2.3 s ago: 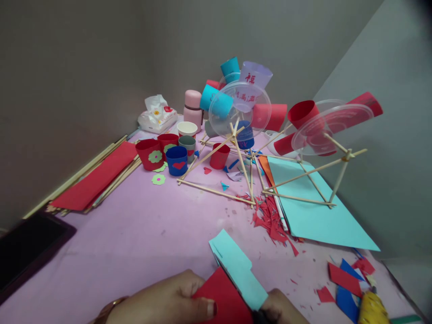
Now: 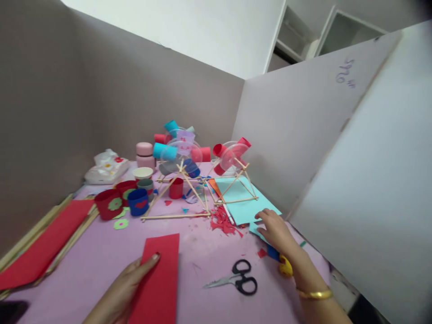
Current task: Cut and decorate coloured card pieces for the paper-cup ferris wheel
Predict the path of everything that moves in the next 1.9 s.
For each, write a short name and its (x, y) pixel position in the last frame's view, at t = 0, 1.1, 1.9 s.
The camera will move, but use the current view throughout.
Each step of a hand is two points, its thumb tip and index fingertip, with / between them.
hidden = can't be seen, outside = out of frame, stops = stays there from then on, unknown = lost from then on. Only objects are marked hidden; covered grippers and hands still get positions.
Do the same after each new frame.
bunch of red card strips: (157, 282) (172, 265) (152, 257)
left hand: (171, 257)/(168, 262) (178, 261)/(181, 255) (163, 252)/(159, 241)
right hand: (259, 229)/(252, 224) (190, 261)/(192, 277) (254, 286)/(233, 276)

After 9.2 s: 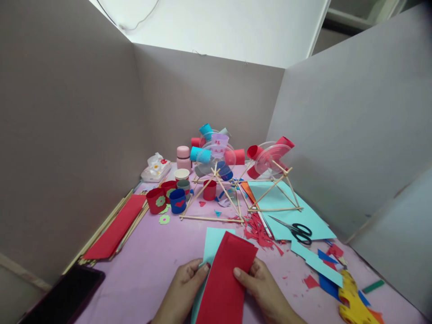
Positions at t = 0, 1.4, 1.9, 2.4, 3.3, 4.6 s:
bunch of light blue card strips: (209, 255) (204, 261) (200, 290) (202, 289) (207, 277) (208, 296)
left hand: (214, 260)/(222, 257) (217, 270)/(218, 279) (218, 274)/(219, 283) (216, 269)/(224, 279) (214, 286)/(220, 274) (218, 279)/(227, 268)
right hand: (237, 271)/(229, 257) (233, 268)/(224, 264) (235, 268)/(226, 258) (234, 269)/(225, 259) (233, 272)/(223, 269) (234, 271)/(224, 259)

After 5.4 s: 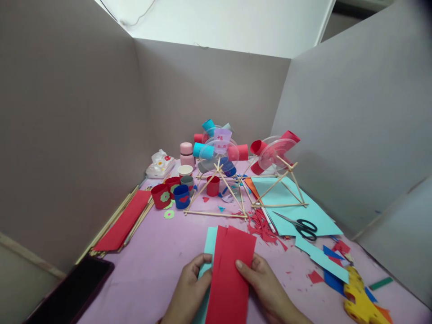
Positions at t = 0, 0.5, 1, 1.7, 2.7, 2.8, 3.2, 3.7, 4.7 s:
bunch of red card strips: (231, 277) (229, 276) (231, 276) (231, 275) (235, 267) (236, 267) (235, 273) (232, 276) (234, 288)
bunch of light blue card strips: (207, 268) (202, 268) (206, 272) (206, 270) (210, 270) (210, 270) (212, 270) (208, 275) (182, 273)
left hand: (221, 268)/(222, 258) (206, 261)/(206, 245) (210, 263)/(217, 251) (216, 254)/(219, 265) unknown
right hand: (237, 262)/(229, 250) (236, 260)/(230, 249) (238, 260)/(231, 250) (239, 259)/(230, 251) (244, 267)/(226, 255) (243, 266)/(227, 253) (243, 259)/(232, 246) (240, 257)/(229, 252) (245, 263)/(234, 258)

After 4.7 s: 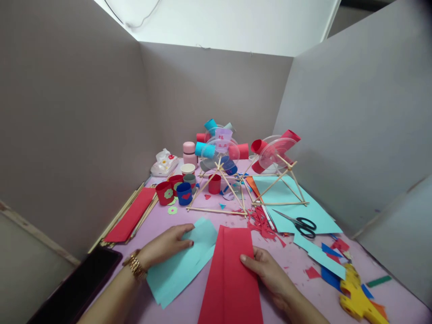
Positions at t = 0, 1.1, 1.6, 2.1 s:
bunch of red card strips: (232, 277) (226, 261) (227, 267) (229, 283)
bunch of light blue card strips: (184, 262) (183, 238) stops
left hand: (194, 242)/(197, 228) (215, 240)/(209, 259) (227, 266)/(232, 269) (219, 275)/(221, 278)
right hand: (242, 255)/(232, 251) (243, 244)/(241, 263) (239, 250)/(232, 243) (241, 269)/(241, 273)

